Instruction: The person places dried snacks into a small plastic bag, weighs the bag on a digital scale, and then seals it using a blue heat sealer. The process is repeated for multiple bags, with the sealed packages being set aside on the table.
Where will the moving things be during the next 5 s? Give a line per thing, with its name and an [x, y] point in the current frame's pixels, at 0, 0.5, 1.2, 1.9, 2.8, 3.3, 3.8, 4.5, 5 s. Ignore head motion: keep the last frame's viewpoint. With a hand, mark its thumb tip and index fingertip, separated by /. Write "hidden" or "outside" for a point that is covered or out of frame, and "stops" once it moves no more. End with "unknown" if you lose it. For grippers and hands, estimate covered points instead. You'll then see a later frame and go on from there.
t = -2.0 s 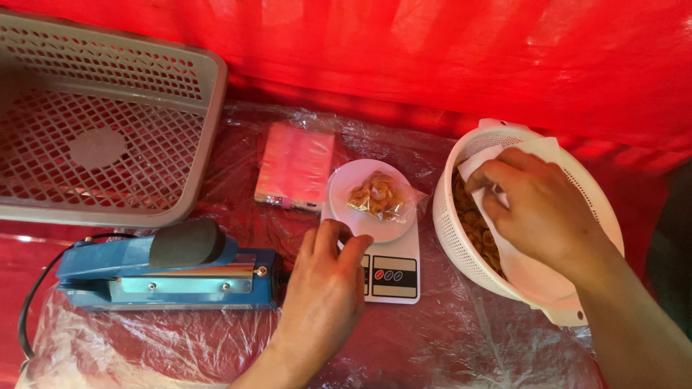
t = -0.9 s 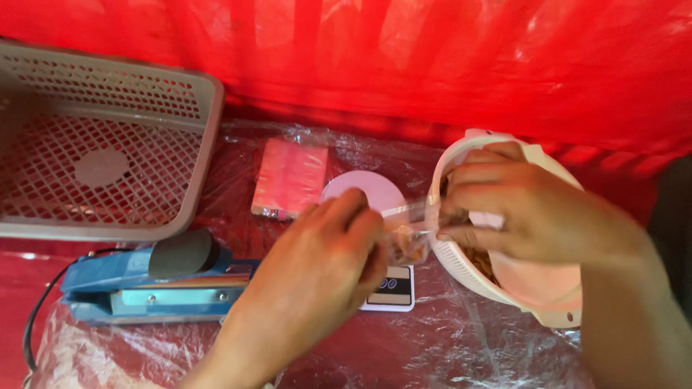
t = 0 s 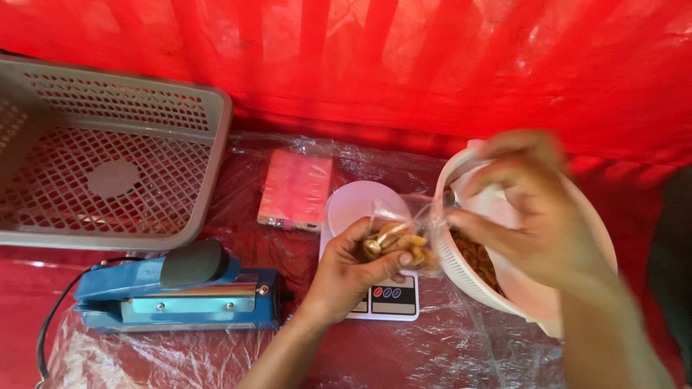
small clear plastic bag of dried snacks: [404, 239] [395, 245] [390, 238] [397, 262] [392, 252] [381, 236] [378, 231] [375, 225] [394, 234]
left hand: [402, 256]/[404, 230] [413, 260]/[411, 239] [397, 253]/[394, 238] [401, 280]/[403, 260] [397, 277]/[405, 251] [391, 255]/[386, 233] [396, 247]/[379, 239] [391, 249]/[382, 233] [373, 230]/[376, 217]
right hand: [454, 218]/[472, 193] [390, 213]/[404, 221] [418, 170]/[426, 177] [411, 250]/[404, 242] [441, 164]/[446, 141] [429, 240]/[427, 221] [380, 203]/[394, 200] [419, 174]/[428, 169] [425, 220]/[427, 215]

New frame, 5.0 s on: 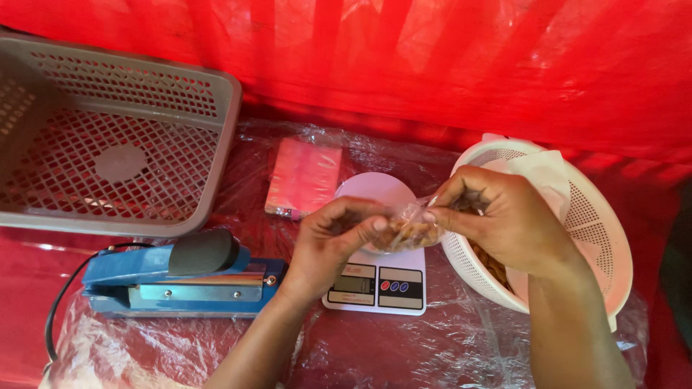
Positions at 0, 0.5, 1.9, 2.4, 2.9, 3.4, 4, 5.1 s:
small clear plastic bag of dried snacks: [401, 229] [391, 229] [386, 231] [381, 227] [380, 227] [380, 225] [381, 221] [375, 264]
left hand: [380, 225]/[384, 212] [375, 219]/[376, 214] [370, 210]/[376, 211] [356, 203]/[356, 207] [352, 200]/[356, 202] [354, 200]/[357, 201] [352, 199]/[357, 200] [352, 219]/[364, 216]
right hand: [434, 216]/[436, 212] [430, 216]/[428, 189] [406, 215]/[404, 205] [408, 212]/[407, 207] [410, 207]/[408, 203] [435, 202]/[434, 197] [430, 230]/[423, 185] [381, 237]/[353, 243]

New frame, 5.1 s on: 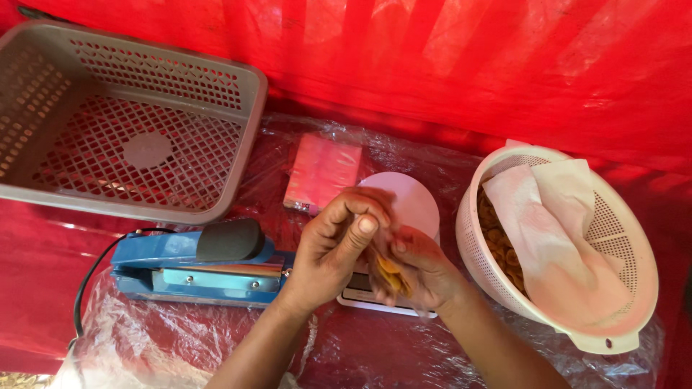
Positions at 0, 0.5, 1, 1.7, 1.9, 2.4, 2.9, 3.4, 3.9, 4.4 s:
small clear plastic bag of dried snacks: [389, 265] [400, 212] [383, 229] [284, 253] [288, 254] [263, 278] [255, 278] [250, 277] stops
left hand: [370, 219]/[382, 217] [401, 256]/[402, 218] [366, 257]/[346, 198] [266, 285]/[254, 256] [263, 289]/[242, 260] [247, 280]/[223, 257] [241, 287]/[196, 268] [245, 290]/[187, 268] [244, 292]/[178, 273] [241, 288]/[213, 270]
right hand: [396, 239]/[368, 243] [405, 219]/[413, 188] [393, 204]/[386, 194] [260, 220]/[251, 210] [261, 221]/[252, 206] [242, 232]/[234, 206] [242, 226]/[234, 204] [236, 223]/[232, 215] [258, 234]/[245, 210] [248, 231]/[238, 214]

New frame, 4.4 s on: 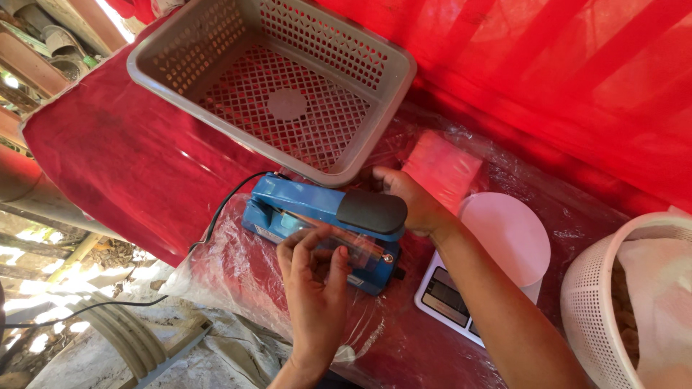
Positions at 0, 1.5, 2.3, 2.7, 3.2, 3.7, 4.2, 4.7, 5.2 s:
small clear plastic bag of dried snacks: [350, 242] [346, 241] [338, 237] [336, 240] [336, 239] [335, 240] [335, 239] [347, 241] [346, 242]
left hand: [344, 250]/[326, 225] [344, 257]/[313, 224] stops
right hand: [358, 201]/[349, 183] [398, 247]/[403, 158] [336, 218]/[304, 170] [352, 230]/[320, 197] [355, 232]/[326, 201] [354, 238]/[324, 202] [359, 235]/[326, 201] [384, 189]/[364, 177] [364, 202]/[356, 186]

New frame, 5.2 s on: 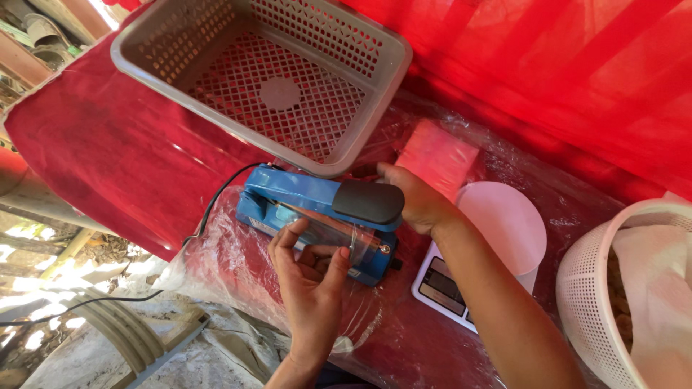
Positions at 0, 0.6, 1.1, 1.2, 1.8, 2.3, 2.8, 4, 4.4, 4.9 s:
small clear plastic bag of dried snacks: [344, 236] [367, 243] [464, 269] [476, 277] [518, 229] [511, 220] [511, 220] [517, 216] [519, 215] [512, 217]
left hand: [344, 253]/[306, 221] [368, 266]/[332, 231] [466, 306]/[484, 244] [470, 300]/[495, 243] [499, 221]/[487, 200] [469, 197]/[482, 202] [468, 198]/[489, 209] [474, 239]/[469, 221] [470, 230]/[457, 199] [466, 206]/[470, 192]
right hand: [361, 195]/[352, 179] [388, 189]/[377, 184] [502, 255]/[455, 210] [508, 258]/[478, 229] [571, 184]/[574, 177] [537, 210]/[531, 200] [553, 205]/[551, 195] [575, 199]/[572, 196] [576, 198]/[569, 194] [560, 200]/[561, 197]

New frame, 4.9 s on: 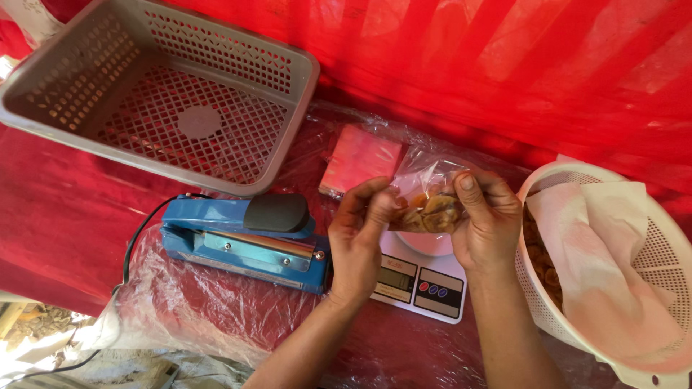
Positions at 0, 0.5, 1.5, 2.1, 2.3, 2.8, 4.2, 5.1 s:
small clear plastic bag of dried snacks: [427, 203] [424, 221] [416, 210] [422, 208] [418, 210] [414, 211] [421, 208] [419, 215]
left hand: [384, 200]/[387, 187] [417, 220]/[428, 205] [416, 225]/[428, 206] [407, 210]/[415, 194] [398, 208]/[405, 196] [371, 205]/[340, 169] [394, 204]/[396, 186] [400, 216]/[396, 181]
right hand: [466, 180]/[466, 178] [445, 198]/[438, 195] [449, 194]/[445, 187] [435, 199]/[429, 194] [445, 199]/[426, 194] [441, 199]/[434, 194] [456, 188]/[442, 187] [449, 200]/[438, 188]

